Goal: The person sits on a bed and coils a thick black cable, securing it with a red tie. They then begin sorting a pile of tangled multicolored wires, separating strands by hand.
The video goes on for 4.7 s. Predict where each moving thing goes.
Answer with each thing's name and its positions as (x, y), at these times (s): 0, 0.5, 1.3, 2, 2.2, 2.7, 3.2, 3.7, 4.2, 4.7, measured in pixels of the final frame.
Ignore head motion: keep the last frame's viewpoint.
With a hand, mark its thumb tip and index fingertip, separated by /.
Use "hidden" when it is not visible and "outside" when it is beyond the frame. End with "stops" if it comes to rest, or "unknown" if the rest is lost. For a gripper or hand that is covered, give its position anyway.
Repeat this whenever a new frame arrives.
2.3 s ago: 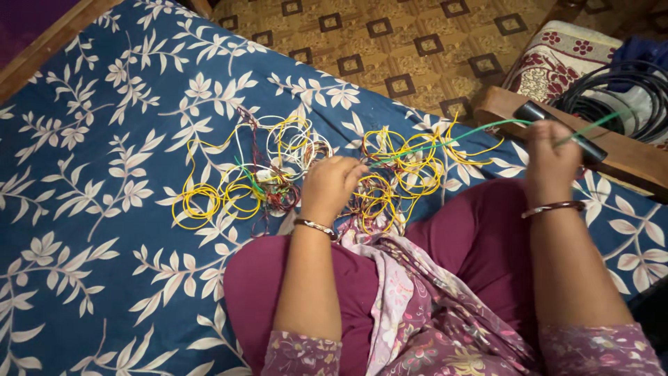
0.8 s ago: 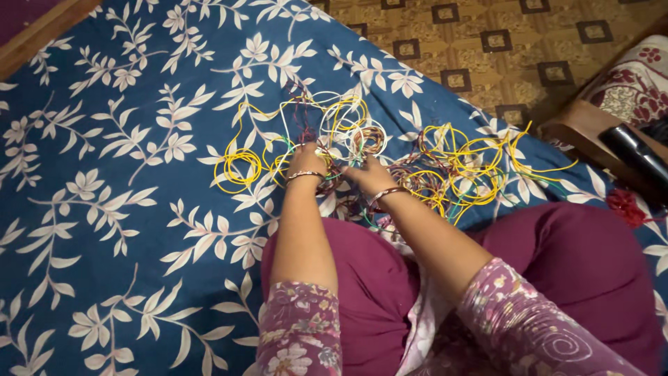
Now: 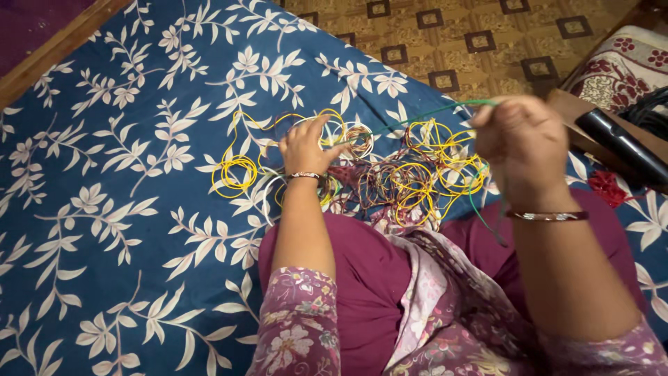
tangled pile of multicolored wires: (376, 169) (378, 163) (370, 166) (386, 166) (387, 161) (385, 158) (386, 163) (399, 167) (398, 155) (398, 155)
green wire: (459, 104) (466, 140) (396, 166) (334, 156) (330, 159) (350, 138) (404, 103) (476, 110) (412, 137) (412, 136)
white wire: (342, 141) (342, 140) (354, 129) (425, 115) (430, 121) (388, 119) stops
left hand: (344, 148)/(326, 120) (337, 181)/(334, 174) (316, 133)/(313, 131) (260, 140)/(257, 139) (245, 144)/(242, 144) (332, 132)/(338, 133) (390, 177)/(398, 155) (386, 180)/(374, 151) (312, 123)/(294, 116) (456, 193)/(459, 176)
right hand: (510, 101)/(484, 120) (511, 135)/(520, 132) (400, 121)/(398, 122) (531, 112)/(523, 122) (568, 123)/(555, 135) (385, 189)/(399, 143) (463, 113)/(434, 122) (529, 91)/(500, 92) (452, 160)/(467, 153) (437, 204)/(436, 198)

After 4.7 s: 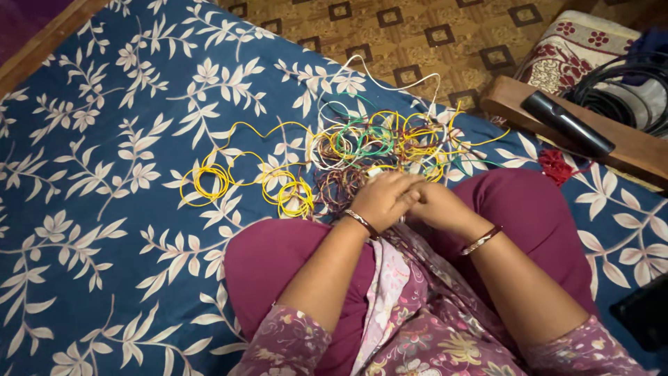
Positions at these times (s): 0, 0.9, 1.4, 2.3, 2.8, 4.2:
tangled pile of multicolored wires: (360, 157) (364, 174) (358, 170) (353, 174) (359, 173) (355, 162)
green wire: (374, 141) (469, 163) (404, 185) (437, 136) (412, 172) (412, 153)
left hand: (417, 192)/(420, 175) (376, 166)/(371, 162) (340, 153)/(341, 151) (314, 149)/(311, 145) (340, 153)/(340, 152) (270, 163)/(259, 149)
right hand: (405, 204)/(404, 198) (552, 181)/(536, 173) (563, 158)/(580, 123) (601, 134)/(587, 129) (511, 164)/(527, 122) (583, 124)/(571, 138)

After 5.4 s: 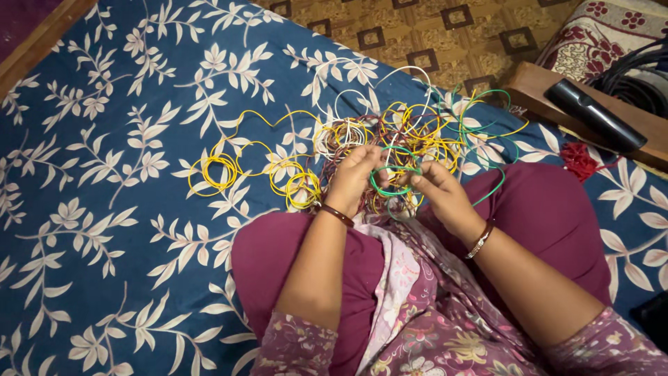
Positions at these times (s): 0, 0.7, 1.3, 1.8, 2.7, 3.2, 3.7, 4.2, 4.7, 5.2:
green wire: (402, 172) (412, 161) (415, 163) (409, 167) (429, 171) (430, 167) (424, 174) (430, 173) stops
left hand: (375, 150)/(383, 154) (384, 154)/(386, 141) (399, 160)/(406, 163) (388, 157)/(397, 148) (364, 141)/(375, 147) (372, 156)/(361, 137) (411, 167)/(417, 162) (416, 173)/(418, 170) (415, 176)/(408, 179) (412, 170)/(412, 172)
right hand: (415, 179)/(411, 177) (427, 173)/(424, 179) (423, 188)/(431, 173) (403, 207)/(410, 181) (474, 160)/(471, 179) (473, 154)/(464, 163) (466, 156)/(454, 163) (465, 151)/(456, 158) (457, 159)/(444, 169) (461, 156)/(448, 162)

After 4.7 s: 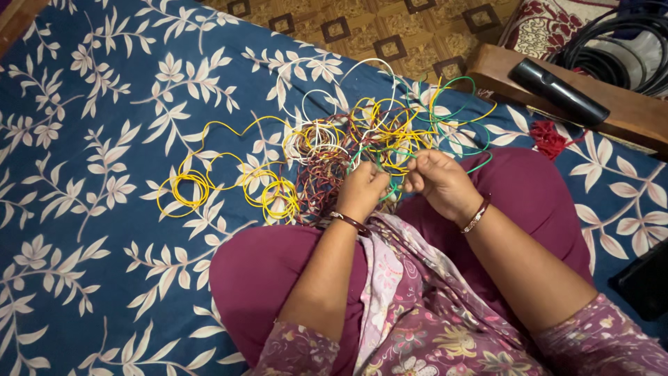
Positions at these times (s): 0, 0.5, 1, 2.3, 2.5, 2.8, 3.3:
left hand: (386, 175)/(380, 179) (383, 169)/(383, 171) (393, 174)/(398, 176) (389, 182)/(390, 187) (379, 175)/(382, 181) (381, 173)/(383, 173) (402, 188)/(393, 175)

